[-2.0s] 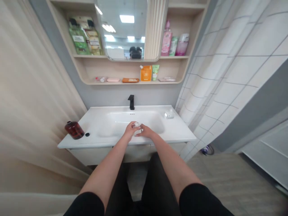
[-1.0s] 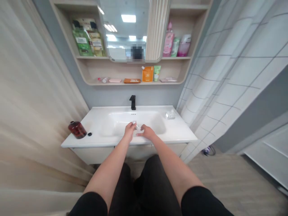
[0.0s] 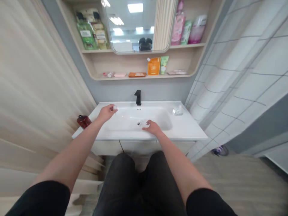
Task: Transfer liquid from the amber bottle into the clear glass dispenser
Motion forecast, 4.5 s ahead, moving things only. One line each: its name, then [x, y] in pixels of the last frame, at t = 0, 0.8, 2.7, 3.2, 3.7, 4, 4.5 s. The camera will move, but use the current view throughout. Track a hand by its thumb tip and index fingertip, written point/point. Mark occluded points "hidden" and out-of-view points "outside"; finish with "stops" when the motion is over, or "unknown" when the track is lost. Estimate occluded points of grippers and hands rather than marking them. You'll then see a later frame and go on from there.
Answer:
amber bottle: [84, 122] [84, 122] [84, 122] [84, 122] [112, 120] [127, 119] [133, 122]
white pump head with tube: [115, 108] hidden [101, 120] stops
left hand: [117, 111]/[116, 109] [110, 120]/[106, 118] unknown

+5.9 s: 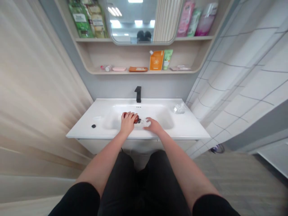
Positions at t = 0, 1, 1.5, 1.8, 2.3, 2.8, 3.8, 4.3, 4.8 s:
amber bottle: [131, 118] [131, 117] [131, 117] [131, 117] [131, 116] [132, 115] [133, 113] stops
left hand: [133, 121]/[138, 115] [133, 120]/[138, 114] [134, 120]/[138, 115] [133, 121]/[139, 114] [133, 120]/[139, 114] [134, 119]/[140, 113] [135, 117]/[141, 112] stops

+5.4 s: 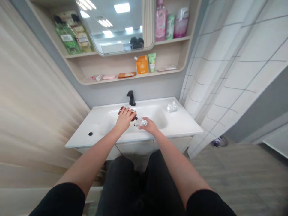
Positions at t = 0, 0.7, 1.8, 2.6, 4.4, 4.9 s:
amber bottle: [128, 113] [129, 111] [130, 110] [130, 111] [125, 124] [126, 124]
clear glass dispenser: [142, 122] [142, 122] hidden [143, 121] [146, 120] [180, 116]
left hand: [130, 117]/[136, 113] [131, 116]/[138, 112] [133, 116]/[140, 112] [133, 116]/[140, 112] [129, 125]/[124, 119] [130, 126]/[125, 119]

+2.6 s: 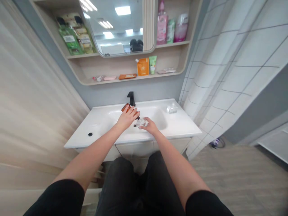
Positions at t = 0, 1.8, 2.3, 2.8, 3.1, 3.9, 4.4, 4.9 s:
amber bottle: [130, 112] [125, 125] [125, 125] [125, 124] [125, 123] [133, 123] stops
clear glass dispenser: [143, 122] [146, 121] [179, 118] [180, 117] [178, 120] stops
black bottle cap: [90, 134] [90, 134] [90, 134] [90, 134] [90, 134] [90, 134] [90, 134] [102, 127]
left hand: [134, 117]/[140, 113] [129, 126]/[124, 120] [130, 126]/[125, 119] [130, 126]/[125, 120] [129, 125]/[123, 118] [125, 128]/[123, 121] [93, 133]/[86, 131] [104, 128]/[103, 128]
right hand: [139, 128]/[143, 120] [144, 123]/[150, 119] [175, 118]/[182, 118] [175, 117]/[187, 114] [152, 127]/[152, 123] [130, 130]/[134, 121] stops

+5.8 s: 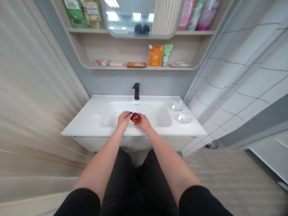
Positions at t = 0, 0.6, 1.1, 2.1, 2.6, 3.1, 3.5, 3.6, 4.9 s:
amber bottle: [136, 119] [135, 119] [136, 119] [136, 118] [137, 117] [203, 112] [195, 104] [192, 106] [190, 106]
black bottle cap: [131, 113] [129, 115] [130, 113] [131, 114] [131, 112] [221, 106] [201, 99] [197, 100] [195, 100]
left hand: [133, 114]/[130, 113] [133, 114]/[129, 115] [132, 115]/[129, 109] [133, 115]/[130, 112] [131, 114]/[130, 111] [136, 116]/[136, 118] [136, 116]/[136, 119] [136, 116]/[135, 119] [108, 115]/[111, 111]
right hand: [134, 125]/[137, 115] [134, 126]/[136, 115] [134, 125]/[136, 114] [134, 125]/[136, 114] [134, 123]/[138, 113] [197, 114]/[217, 105] [191, 107]/[200, 98] [189, 109]/[196, 100] [145, 125]/[144, 121]

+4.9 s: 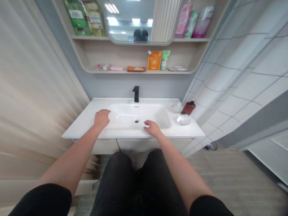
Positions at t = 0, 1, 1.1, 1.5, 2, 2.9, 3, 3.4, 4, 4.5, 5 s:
clear glass dispenser: [183, 120] [183, 120] [183, 120] [186, 120] [176, 118] [141, 123] stops
white pump head with tube: hidden [131, 120] [128, 119] [125, 117] [127, 117] [130, 112] [131, 113] [139, 117] stops
left hand: [109, 118]/[112, 113] [133, 122]/[131, 119] [131, 119]/[128, 119] [129, 118]/[126, 117] [130, 118]/[128, 118] [132, 112]/[131, 111] [133, 113]/[132, 112] [142, 120]/[140, 119] stops
right hand: [145, 128]/[144, 124] [154, 123]/[153, 121] [168, 123]/[169, 121] [181, 121]/[195, 116] [171, 118]/[178, 115] [139, 128]/[141, 120] stops

